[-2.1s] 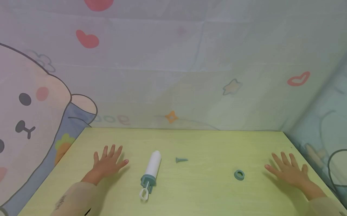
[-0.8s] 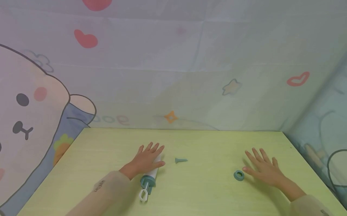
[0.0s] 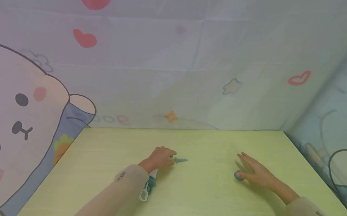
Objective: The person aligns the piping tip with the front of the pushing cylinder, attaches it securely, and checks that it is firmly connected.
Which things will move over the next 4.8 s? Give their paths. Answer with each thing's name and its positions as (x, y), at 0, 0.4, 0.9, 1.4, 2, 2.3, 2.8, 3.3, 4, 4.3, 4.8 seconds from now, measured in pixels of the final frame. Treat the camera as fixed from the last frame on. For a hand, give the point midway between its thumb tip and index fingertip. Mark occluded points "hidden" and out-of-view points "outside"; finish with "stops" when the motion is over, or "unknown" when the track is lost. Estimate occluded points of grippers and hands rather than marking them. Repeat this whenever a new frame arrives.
slender teal piping tip: (181, 160) (181, 160) (180, 162) (181, 164) (182, 166) (183, 166) (184, 165) (185, 168) (192, 171) (196, 173) (198, 174)
teal coupler ring: (239, 175) (239, 175) (239, 175) (239, 175) (239, 175) (238, 175) (233, 169) (223, 166) (211, 169) (206, 171) (203, 174)
left hand: (174, 156) (176, 159) (175, 161) (174, 162) (176, 164) (176, 162) (175, 162) (178, 164) (183, 167) (186, 168) (190, 170)
right hand: (232, 161) (232, 163) (231, 166) (231, 168) (231, 169) (231, 169) (228, 163) (220, 162) (208, 165) (204, 167) (201, 168)

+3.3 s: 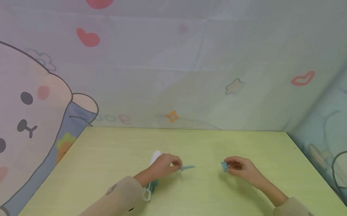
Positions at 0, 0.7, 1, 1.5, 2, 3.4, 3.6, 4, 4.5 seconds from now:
slender teal piping tip: (187, 168) (194, 171) (197, 172) (200, 174) (205, 174) (205, 178) stops
teal coupler ring: (224, 166) (213, 169) (208, 171) (204, 173) (200, 175) (197, 176) (198, 177) stops
left hand: (179, 164) (185, 166) (188, 167) (191, 169) (194, 170) (191, 172) (192, 172) (189, 172) (177, 166)
right hand: (221, 162) (210, 165) (206, 167) (202, 168) (200, 169) (195, 173) (196, 173) stops

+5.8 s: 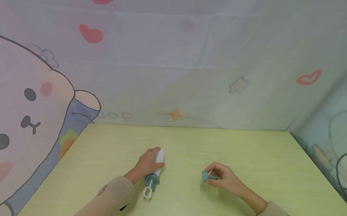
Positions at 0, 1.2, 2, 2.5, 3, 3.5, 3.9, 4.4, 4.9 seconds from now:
white piping cylinder with teal plunger cap: (155, 171) (169, 184) (177, 186) (176, 186) stops
left hand: (162, 152) (183, 171) (190, 178) (190, 178) (189, 177) (189, 176) (190, 177) (190, 176) (189, 173)

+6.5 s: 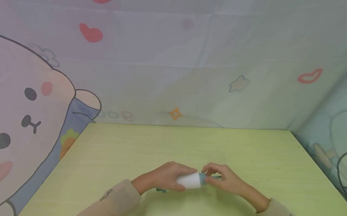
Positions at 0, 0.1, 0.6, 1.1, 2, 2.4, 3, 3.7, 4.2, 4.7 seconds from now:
white piping cylinder with teal plunger cap: (176, 183) (176, 183) (176, 183) (176, 182) (177, 183) (178, 177) (183, 160) (184, 157) (183, 156) (182, 153)
slender teal piping tip: (213, 178) (213, 177) (212, 179) (211, 177) (212, 181) (211, 175) (212, 160) (211, 158) stops
teal coupler ring: (202, 179) (202, 179) (202, 180) (202, 179) (204, 181) (203, 175) (206, 159) (205, 158) stops
left hand: (189, 175) (189, 175) (189, 176) (189, 176) (190, 177) (189, 173) (192, 158) (192, 155) (187, 153) (182, 152)
right hand: (201, 171) (201, 170) (200, 175) (199, 174) (201, 176) (198, 171) (202, 158) (201, 156) (202, 155) (203, 154)

